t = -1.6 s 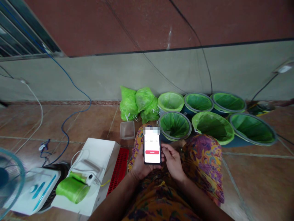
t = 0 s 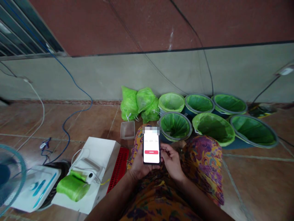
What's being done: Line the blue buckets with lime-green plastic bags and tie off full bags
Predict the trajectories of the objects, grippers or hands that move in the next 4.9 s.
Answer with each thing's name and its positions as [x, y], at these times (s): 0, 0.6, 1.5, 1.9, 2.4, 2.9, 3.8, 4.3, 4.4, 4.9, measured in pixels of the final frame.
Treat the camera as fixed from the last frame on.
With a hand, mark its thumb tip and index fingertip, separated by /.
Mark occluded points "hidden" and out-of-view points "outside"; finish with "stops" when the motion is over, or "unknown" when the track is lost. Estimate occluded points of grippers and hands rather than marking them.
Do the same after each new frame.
black smartphone: [151, 145] [144, 148] [147, 148] [147, 146] stops
left hand: [145, 145]/[159, 148] [137, 146]/[153, 152] [139, 148]/[155, 151] [139, 147]/[155, 150] [140, 145]/[154, 146] stops
right hand: [161, 150]/[158, 147] [151, 153]/[151, 149] [156, 150]/[154, 148] [155, 148]/[153, 147] [155, 146]/[153, 144] stops

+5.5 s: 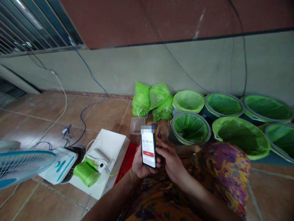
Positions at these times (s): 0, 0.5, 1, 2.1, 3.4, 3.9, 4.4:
black smartphone: [148, 147] [149, 147] [153, 147] [155, 146] [158, 144] stops
left hand: [144, 144]/[159, 152] [145, 144]/[159, 152] [146, 144]/[163, 151] [147, 143]/[165, 152] [150, 143]/[167, 147] stops
right hand: [155, 148]/[153, 147] [155, 146]/[153, 148] [162, 147]/[158, 147] [164, 148]/[161, 146] unknown

